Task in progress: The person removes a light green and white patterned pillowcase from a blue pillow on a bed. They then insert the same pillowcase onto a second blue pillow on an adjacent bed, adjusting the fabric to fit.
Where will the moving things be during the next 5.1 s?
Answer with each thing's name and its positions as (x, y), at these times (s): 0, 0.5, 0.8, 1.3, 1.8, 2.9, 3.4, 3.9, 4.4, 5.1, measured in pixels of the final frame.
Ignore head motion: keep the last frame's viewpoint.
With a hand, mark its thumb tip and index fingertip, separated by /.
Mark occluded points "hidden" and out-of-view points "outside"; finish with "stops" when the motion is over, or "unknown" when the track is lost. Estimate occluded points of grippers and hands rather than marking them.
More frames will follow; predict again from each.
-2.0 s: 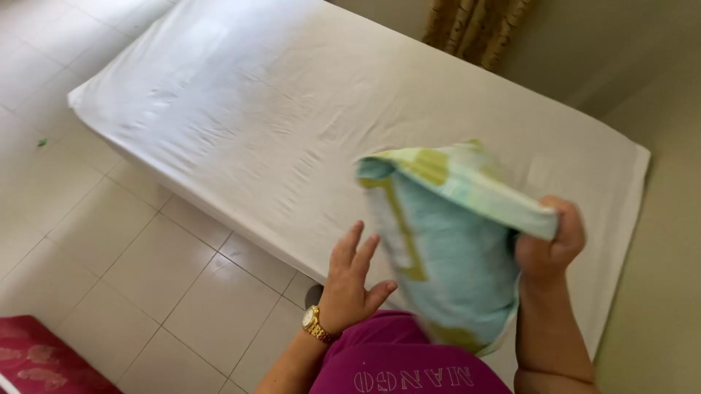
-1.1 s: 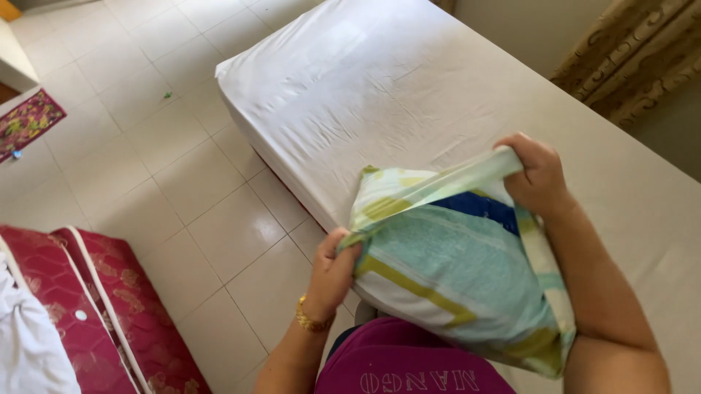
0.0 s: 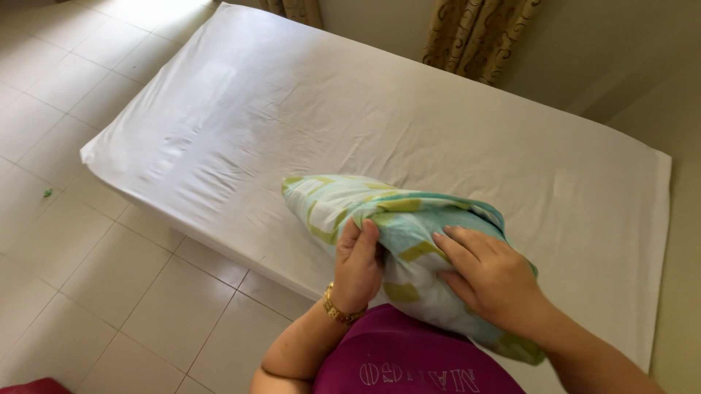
light green and white patterned pillowcase: (411, 252) (404, 224) (413, 257) (410, 229) (424, 206) (401, 155) (372, 185) (411, 183) (348, 194) (335, 177)
blue pillow with white Z pattern: hidden hidden hidden (405, 248) (413, 183) (344, 162) (328, 183) (383, 176) (317, 189) (341, 206)
left hand: (368, 223)/(381, 207) (307, 201)/(319, 183) (338, 226)/(349, 209) (377, 269)/(387, 242) (392, 261)/(395, 219) (314, 188)/(306, 189) (281, 167)/(278, 160) (362, 190)/(350, 162) (276, 158)/(271, 161) (288, 212)/(287, 214)
right hand: (440, 282)/(433, 235) (418, 187)/(423, 174) (411, 233)/(411, 224) (420, 309)/(401, 262) (419, 204)/(424, 207) (361, 192)/(359, 184) (348, 260)/(355, 257) (401, 222)/(398, 220) (391, 243)/(402, 237) (403, 181)/(407, 182)

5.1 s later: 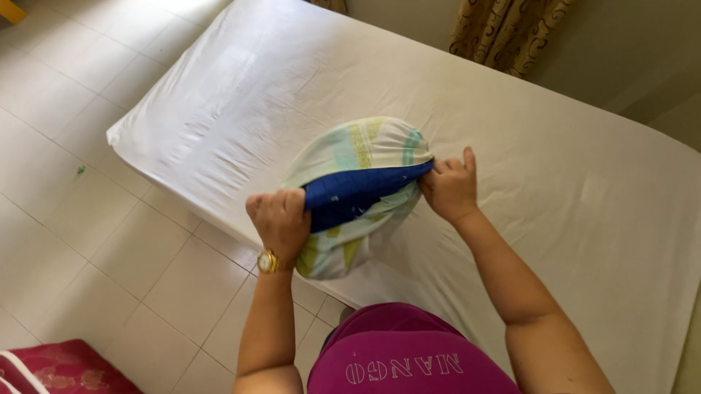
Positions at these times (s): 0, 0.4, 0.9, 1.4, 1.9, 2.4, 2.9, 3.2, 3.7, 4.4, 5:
light green and white patterned pillowcase: (353, 164) (374, 189) (357, 151) (383, 157) (400, 191) (367, 213) (392, 207) (373, 201) (325, 181) (298, 207) (275, 252)
blue pillow with white Z pattern: (356, 194) (373, 151) (405, 137) (423, 190) (390, 248) (374, 298) (412, 283) (392, 292) (419, 223) (382, 280) (386, 289)
left hand: (303, 194)/(302, 196) (369, 218)/(359, 200) (368, 221)/(361, 225) (339, 201)/(324, 189) (310, 200)/(312, 205) (415, 260)/(423, 214) (306, 175)/(308, 177) (428, 235)/(435, 218) (339, 214)/(335, 220) (318, 233)/(317, 229) (290, 294)/(288, 297)
right hand: (421, 176)/(426, 177) (433, 169)/(437, 166) (406, 128)/(414, 133) (431, 199)/(437, 176) (425, 265)/(427, 257) (376, 325)/(381, 325) (436, 292)/(436, 291) (389, 309)/(389, 302) (465, 252)/(464, 253) (399, 303)/(396, 282) (448, 229)/(438, 230)

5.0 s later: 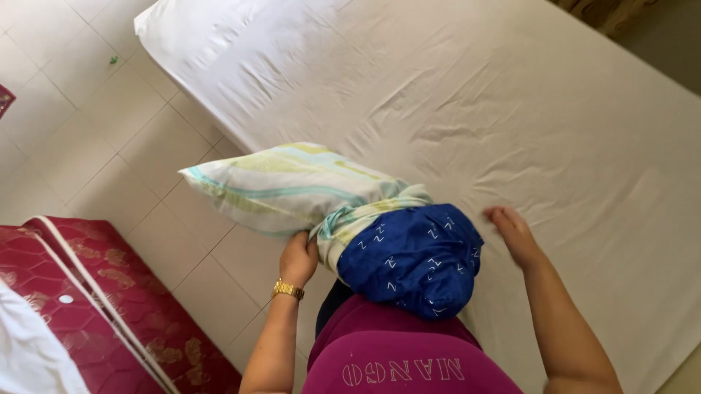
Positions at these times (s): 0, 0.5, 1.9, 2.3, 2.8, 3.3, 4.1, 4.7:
light green and white patterned pillowcase: (307, 195) (328, 160) (297, 186) (289, 158) (309, 219) (317, 189) (266, 235) (280, 249)
blue pillow with white Z pattern: (407, 257) (413, 246) (402, 268) (399, 246) (413, 263) (447, 227) (394, 230) (431, 235)
left hand: (313, 238)/(311, 240) (327, 236)/(330, 221) (356, 231)/(345, 219) (285, 197)/(279, 199) (324, 279)/(316, 273) (362, 212)/(351, 189) (234, 214)/(233, 211) (343, 246)/(314, 233)
right hand: (491, 215)/(479, 214) (461, 166)/(476, 142) (375, 271)/(389, 259) (422, 288)/(440, 287) (408, 177)/(421, 160) (395, 195)/(398, 190) (407, 285)/(408, 286) (366, 255)/(364, 229)

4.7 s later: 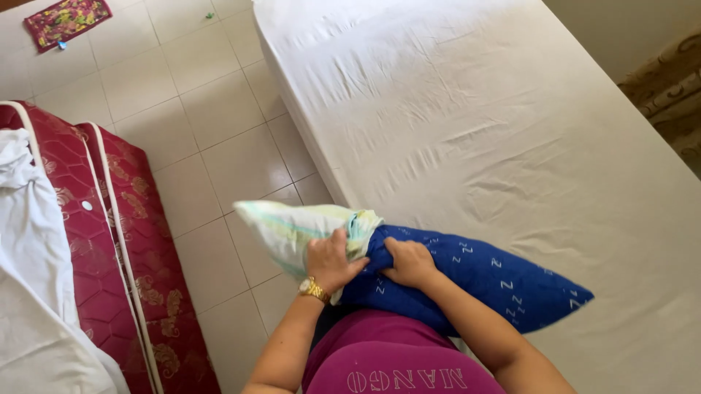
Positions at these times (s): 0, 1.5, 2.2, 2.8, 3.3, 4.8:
light green and white patterned pillowcase: (307, 235) (378, 277) (316, 255) (236, 241) (172, 166) (103, 1)
blue pillow with white Z pattern: (455, 274) outside stops
left hand: (366, 254)/(343, 232) (361, 250)/(345, 234) (283, 261)/(311, 239) (153, 258)/(197, 227) (152, 169)/(157, 157) outside
right hand: (383, 271)/(389, 246) (383, 297)/(372, 260) (340, 268)/(340, 258) (274, 228)/(260, 220) (170, 111)/(171, 108) (183, 3)/outside

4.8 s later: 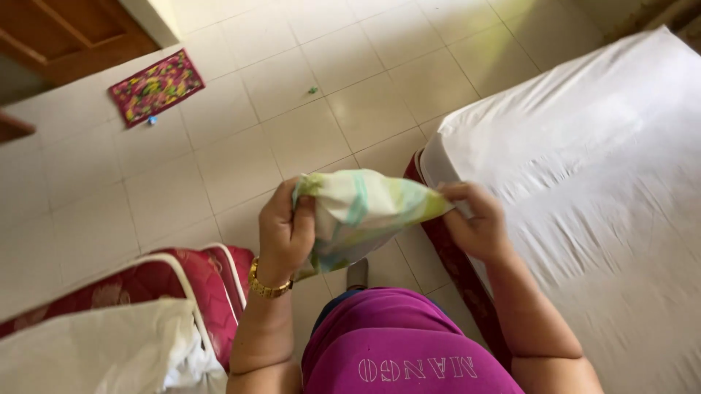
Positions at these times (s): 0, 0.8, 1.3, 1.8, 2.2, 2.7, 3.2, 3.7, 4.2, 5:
light green and white patterned pillowcase: (356, 213) (338, 223) (378, 249) (404, 213) (355, 273) (371, 197) (402, 223) (399, 211) (509, 170) outside
left hand: (307, 197)/(312, 186) (284, 134)/(300, 108) (343, 150)/(366, 135) (323, 156)/(339, 148) (414, 271)/(454, 271) (310, 126)/(324, 113) (349, 150)/(363, 152) (342, 138)/(354, 140) (430, 103)/(437, 99) (656, 29)/(666, 7)
right hand: (447, 204)/(444, 194) (367, 279)/(358, 263) (442, 281)/(440, 273) (503, 272)/(510, 266) (369, 258)/(367, 246) (492, 242)/(486, 237) (409, 299)/(407, 279) (434, 261)/(432, 246) (595, 234)/(590, 225) (626, 260)/(633, 247)

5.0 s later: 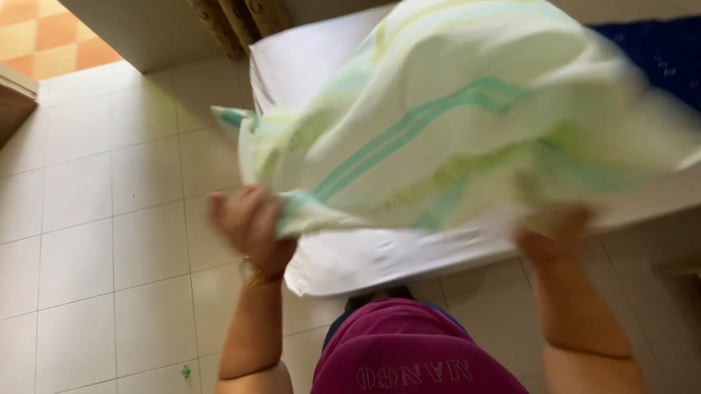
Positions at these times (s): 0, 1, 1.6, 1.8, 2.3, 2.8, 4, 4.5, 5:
light green and white patterned pillowcase: (449, 126) (351, 213) (315, 158) (370, 241) (398, 230) (478, 300) (672, 343) (615, 315) (606, 311)
left hand: (298, 214)/(277, 202) (333, 221)/(332, 207) (193, 76)/(177, 51) (278, 132)/(271, 117) (328, 102)/(327, 96) (336, 148)/(343, 141) (600, 174)/(605, 178) (603, 179)/(605, 185) (625, 212)/(614, 217)
right hand: (479, 192)/(467, 182) (377, 229)/(377, 194) (426, 268)/(415, 257) (396, 335)/(381, 345) (524, 316)/(521, 304) outside outside outside outside

